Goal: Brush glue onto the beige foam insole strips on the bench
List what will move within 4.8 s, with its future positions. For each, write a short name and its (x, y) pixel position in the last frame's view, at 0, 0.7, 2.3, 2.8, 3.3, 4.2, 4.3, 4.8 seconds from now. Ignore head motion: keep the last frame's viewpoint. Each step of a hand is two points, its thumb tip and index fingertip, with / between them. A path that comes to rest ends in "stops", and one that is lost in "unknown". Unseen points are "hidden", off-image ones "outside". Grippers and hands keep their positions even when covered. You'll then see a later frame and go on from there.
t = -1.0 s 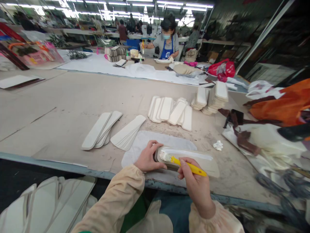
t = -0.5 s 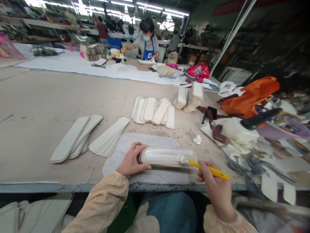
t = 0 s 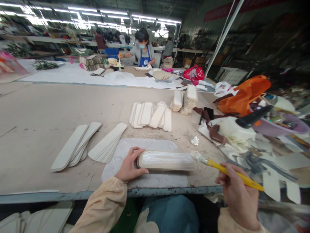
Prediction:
yellow glue brush: (224, 169) (226, 155) hidden (219, 154) (218, 156) (216, 159) (216, 158) (216, 156)
beige foam insole strip: (108, 140) hidden (112, 138) (170, 161) (180, 155) (116, 150) stops
beige foam insole strip: (70, 148) (70, 148) (70, 148) (70, 148) (70, 148) (76, 139) (87, 138) (175, 156)
left hand: (148, 173)/(144, 151) (151, 127)/(150, 123) (99, 152)/(99, 154) (148, 158)/(146, 165) (153, 153)/(152, 149) (82, 148)/(79, 150) (80, 144)/(79, 143) (154, 151)/(150, 150)
right hand: (229, 167)/(224, 166) (230, 152)/(225, 153) unknown

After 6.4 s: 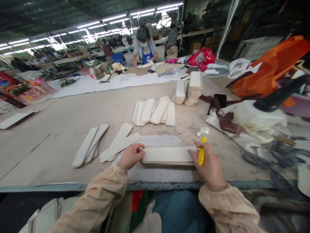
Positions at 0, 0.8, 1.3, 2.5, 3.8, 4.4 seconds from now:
yellow glue brush: (202, 147) (195, 151) (199, 152) (195, 156) (204, 152) (195, 145)
beige foam insole strip: (170, 154) (166, 154) (168, 153) (178, 158) (166, 149) (164, 153)
left hand: (145, 152)/(145, 149) (144, 152)/(144, 149) (144, 152)/(143, 148) (171, 141)/(166, 132) (143, 132)/(140, 128) (146, 151)/(142, 150)
right hand: (191, 150)/(196, 145) (186, 154)/(188, 151) (188, 156)/(192, 152) (182, 160)/(191, 158) (189, 155)/(199, 151) (185, 147)/(188, 144)

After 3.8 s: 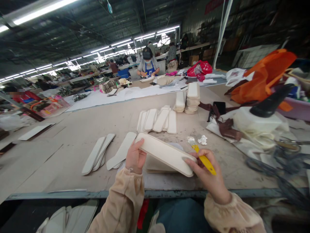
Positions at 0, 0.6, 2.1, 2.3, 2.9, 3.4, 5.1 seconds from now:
yellow glue brush: (202, 157) (194, 150) (189, 163) (190, 166) (194, 165) (199, 160) hidden
beige foam insole strip: (165, 154) (165, 160) (167, 163) (170, 159) (173, 159) (163, 152) outside
left hand: (145, 139)/(143, 136) (149, 158)/(145, 157) (151, 150)/(150, 148) (157, 144)/(156, 141) (161, 142)/(164, 143) (140, 135)/(141, 134) outside
right hand: (188, 161)/(198, 156) (185, 154)/(188, 150) (179, 171)/(184, 165) (179, 168)/(187, 167) (182, 166)/(191, 163) (185, 164)/(196, 159) unknown

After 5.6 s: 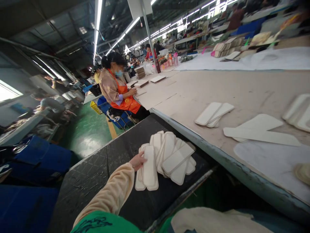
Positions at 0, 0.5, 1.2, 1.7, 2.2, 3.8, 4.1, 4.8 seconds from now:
beige foam insole strip: (262, 136) (262, 136) (262, 136) (262, 136) (262, 136) (262, 136) (262, 136) (270, 134)
beige foam insole strip: (150, 167) (160, 144) (160, 144) (160, 144) hidden hidden hidden hidden
left hand: (151, 160)/(150, 152) (174, 150)/(172, 144) outside outside outside outside outside (271, 142)/(271, 133)

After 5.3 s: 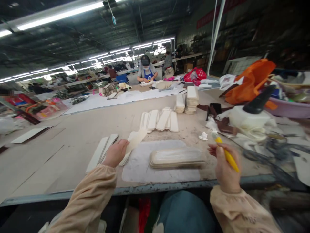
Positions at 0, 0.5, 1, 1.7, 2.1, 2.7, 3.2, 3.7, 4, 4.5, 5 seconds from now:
yellow glue brush: (224, 150) (219, 149) (216, 148) (209, 148) (209, 149) (183, 155) (210, 153) (212, 151) (210, 151) (212, 151) (198, 156)
beige foam insole strip: (134, 141) (182, 151) (180, 151) (177, 154) (177, 155) (176, 155) (176, 155) (178, 153) (177, 154) (180, 154) (177, 154)
left hand: (129, 143)/(130, 146) (172, 148)/(174, 152) (158, 153)/(157, 147) (156, 154)/(156, 149) (156, 154)/(156, 150) (155, 153)/(156, 152) (155, 152)/(156, 151) (155, 152)/(158, 152) (153, 153)/(156, 152) (157, 153)/(159, 141) (173, 139)/(164, 125)
right hand: (220, 149)/(220, 146) (212, 148)/(218, 149) (203, 147)/(214, 147) (199, 150)/(206, 148) (199, 151)/(204, 149) (179, 160)/(180, 157) (199, 154)/(204, 152) (201, 153)/(207, 149) (201, 153)/(206, 149) (199, 153)/(206, 149) (184, 157)/(194, 158)

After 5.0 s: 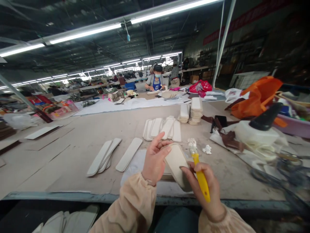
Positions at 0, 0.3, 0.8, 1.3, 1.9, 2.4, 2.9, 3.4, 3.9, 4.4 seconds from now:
yellow glue brush: (199, 171) (201, 171) (202, 172) (201, 173) (195, 173) (196, 174) (193, 175) (206, 166) (219, 167) (189, 168)
beige foam insole strip: (178, 166) (180, 168) (181, 169) (168, 162) (161, 162) (165, 160) (166, 162) (156, 134) (157, 129) (157, 129)
left hand: (174, 150)/(166, 136) (178, 154)/(178, 152) (178, 153)/(178, 151) (150, 140)/(152, 138) (141, 143)/(142, 139) (153, 151)/(152, 148) (156, 155)/(156, 152) (156, 128)/(154, 125) (157, 135)/(155, 129) (160, 176)/(158, 155)
right hand: (185, 170)/(195, 172) (187, 171)/(197, 170) (187, 172)/(198, 170) (187, 180)/(197, 172) (182, 175)/(192, 173) (183, 173)/(193, 172) (181, 174)/(190, 174) (195, 170)/(204, 170) (217, 166)/(214, 161) (187, 164)/(184, 165)

